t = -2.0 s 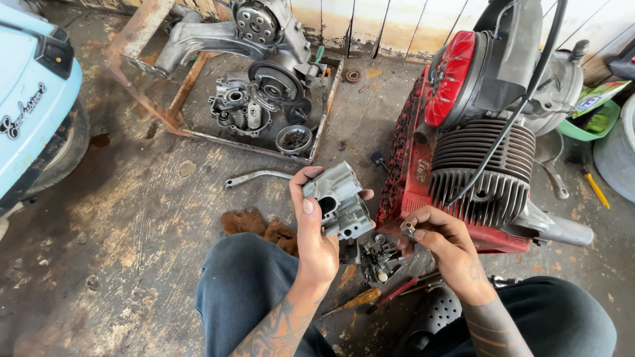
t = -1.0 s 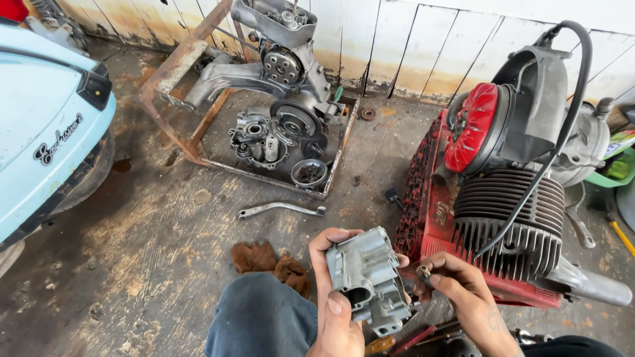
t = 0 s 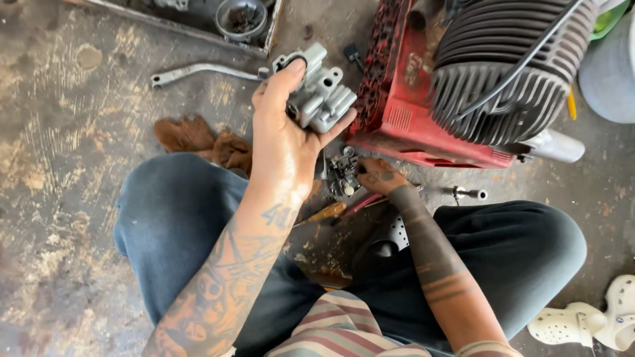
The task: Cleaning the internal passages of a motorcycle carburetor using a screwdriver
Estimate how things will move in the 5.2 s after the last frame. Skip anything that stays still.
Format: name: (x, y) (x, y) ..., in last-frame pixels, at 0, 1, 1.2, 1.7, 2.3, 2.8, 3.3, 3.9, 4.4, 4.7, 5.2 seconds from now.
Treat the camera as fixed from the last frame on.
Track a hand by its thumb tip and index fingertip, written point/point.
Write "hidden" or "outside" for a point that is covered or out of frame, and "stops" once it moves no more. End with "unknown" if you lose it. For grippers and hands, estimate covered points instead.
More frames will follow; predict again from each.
grey metal carburetor body: (315, 89) (354, 68) (389, 95) (470, 167) (490, 201) (438, 138) (435, 143) (443, 149) (441, 159) (442, 168) (469, 197)
left hand: (290, 74)/(291, 71) (330, 31)/(314, 49) (344, 81)/(347, 69) (465, 213)/(457, 92) (482, 291)/(484, 123) (432, 191)/(406, 87) (438, 189)/(401, 98) (450, 208)/(405, 97) (485, 256)/(440, 101) (487, 266)/(460, 125) (524, 312)/(498, 135)
right hand: (360, 177)/(358, 172) (347, 156)/(344, 140) (402, 160)/(407, 127) (457, 202)/(512, 153) (498, 233)/(540, 177) (474, 190)/(508, 136) (470, 179)/(508, 151) (475, 188)/(508, 166) (476, 181)/(473, 143) (480, 180)/(472, 157) (503, 201)/(486, 178)

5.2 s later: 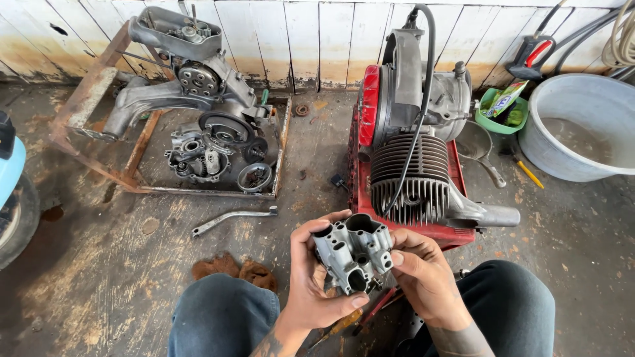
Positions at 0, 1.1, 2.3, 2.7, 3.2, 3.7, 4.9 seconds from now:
grey metal carburetor body: (353, 253) (357, 244) (343, 230) (341, 232) (343, 233) (343, 234) (354, 241)
small metal screw fitting: hidden hidden (390, 246) (396, 257) (399, 260) (386, 243) hidden
left hand: (367, 297)/(328, 222) (370, 283)/(333, 215) (352, 266)/(319, 206) (351, 268)/(318, 206) (352, 271)/(319, 208) (352, 272)/(319, 209) (369, 280)/(329, 216)
right hand: (394, 257)/(382, 245) (393, 248)/(388, 242) (401, 246)/(393, 241) (410, 260)/(402, 254) (409, 266)/(399, 247) (386, 258)/(389, 235) (385, 256)/(396, 245)

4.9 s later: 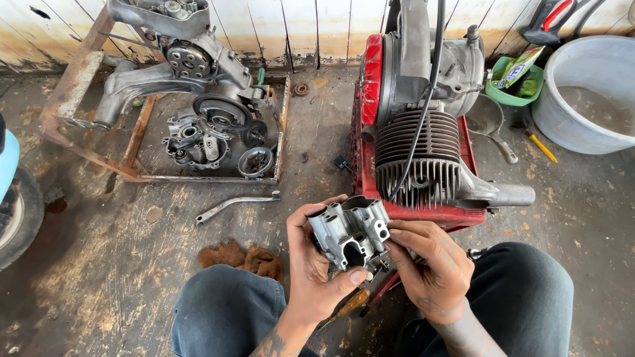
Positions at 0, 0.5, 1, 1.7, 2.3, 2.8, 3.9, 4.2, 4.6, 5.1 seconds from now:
grey metal carburetor body: (349, 232) (357, 227) (363, 235) (357, 241) (357, 242) (357, 240) (356, 233) (364, 239) (364, 243) (356, 237)
left hand: (367, 273)/(323, 206) (340, 246)/(338, 206) (342, 253)/(347, 210) (361, 285)/(335, 209) (364, 289)/(331, 208) (363, 285)/(333, 207) (319, 234)/(352, 211) (335, 250)/(352, 211) (342, 267)/(347, 210) (362, 277)/(331, 205)
right hand: (384, 245)/(396, 233) (381, 242)/(392, 232) (397, 260)/(400, 217) (394, 265)/(396, 225) (394, 257)/(386, 249) (394, 252)/(388, 250) (402, 253)/(406, 218) (400, 260)/(407, 226) (401, 262)/(407, 234) (397, 245)/(386, 245)

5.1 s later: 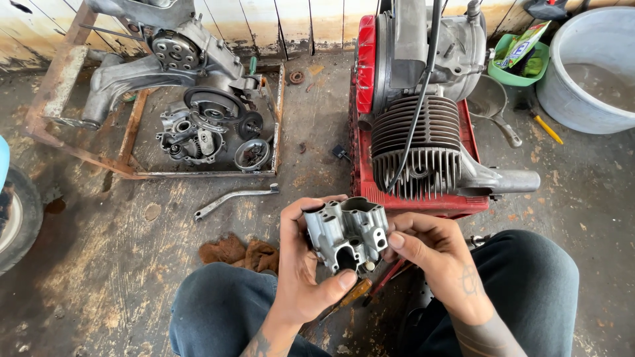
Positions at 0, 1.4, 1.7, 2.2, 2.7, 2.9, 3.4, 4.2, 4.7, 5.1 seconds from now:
grey metal carburetor body: (347, 234) (345, 228) (342, 224) (344, 223) (345, 223) (346, 223) (340, 221) (344, 225) (343, 219) (343, 218)
left hand: (354, 276)/(320, 201) (354, 265)/(319, 198) (352, 262)/(316, 196) (350, 255)/(320, 196) (349, 255)/(321, 196) (347, 255)/(321, 195) (330, 249)/(319, 193) (334, 254)/(323, 196) (338, 243)/(323, 196) (341, 239)/(320, 196)
right hand: (393, 238)/(382, 239) (385, 237)/(386, 228) (380, 239)/(394, 221) (380, 233)/(384, 223) (381, 241)/(386, 227) (379, 241)/(387, 226) (373, 238)/(376, 223) (378, 241)/(384, 234) (373, 229)/(373, 217) (375, 227)/(382, 213)

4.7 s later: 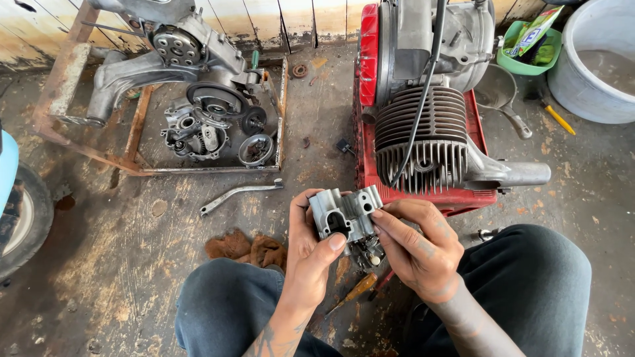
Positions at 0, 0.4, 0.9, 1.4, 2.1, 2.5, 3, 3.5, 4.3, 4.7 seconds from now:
small metal screw fitting: (376, 219) (376, 211) (382, 217) (386, 222) (388, 222) (385, 220) (385, 220) (391, 219) (385, 220) (381, 219)
right hand: (376, 225)/(376, 212) (378, 222)/(385, 208) (379, 223)/(388, 214) (388, 227)/(399, 219) (384, 231)/(398, 229) (380, 229)/(391, 214) (380, 228)/(389, 214) (387, 229)/(402, 220) (380, 227)/(392, 213) (379, 226)/(387, 211)

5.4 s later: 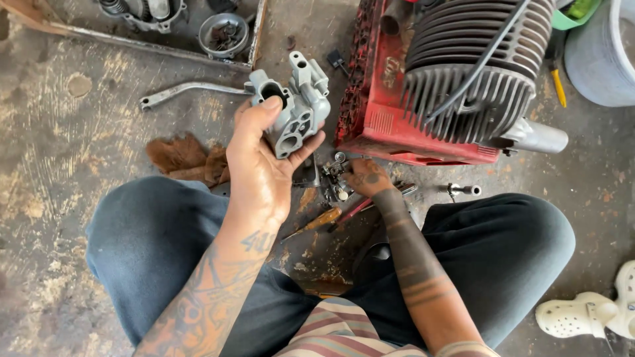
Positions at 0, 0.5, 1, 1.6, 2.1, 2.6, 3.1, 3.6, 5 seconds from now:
grey metal carburetor body: (291, 103) (275, 124) (257, 119) (253, 113) (228, 116) (225, 123) (291, 125) (322, 123) (344, 166)
red-handled toothbrush: (352, 211) (352, 211) (352, 211) (352, 211) (369, 203) (341, 248) hidden hidden hidden
left hand: (272, 102)/(273, 93) (267, 120)/(259, 122) (239, 108)/(252, 113) (236, 111)/(231, 110) (212, 144)/(200, 80) (203, 145)/(192, 72) (268, 141)/(272, 71) (316, 135)/(306, 82) (317, 131)/(348, 128)
right hand: (347, 175)/(354, 173) (349, 173)/(354, 170) (366, 171)/(370, 173) (368, 191)/(368, 185) (380, 183)/(380, 180) (371, 180)/(371, 171) (399, 165)/(390, 148) (403, 164)/(403, 156) (447, 158)/(460, 134)

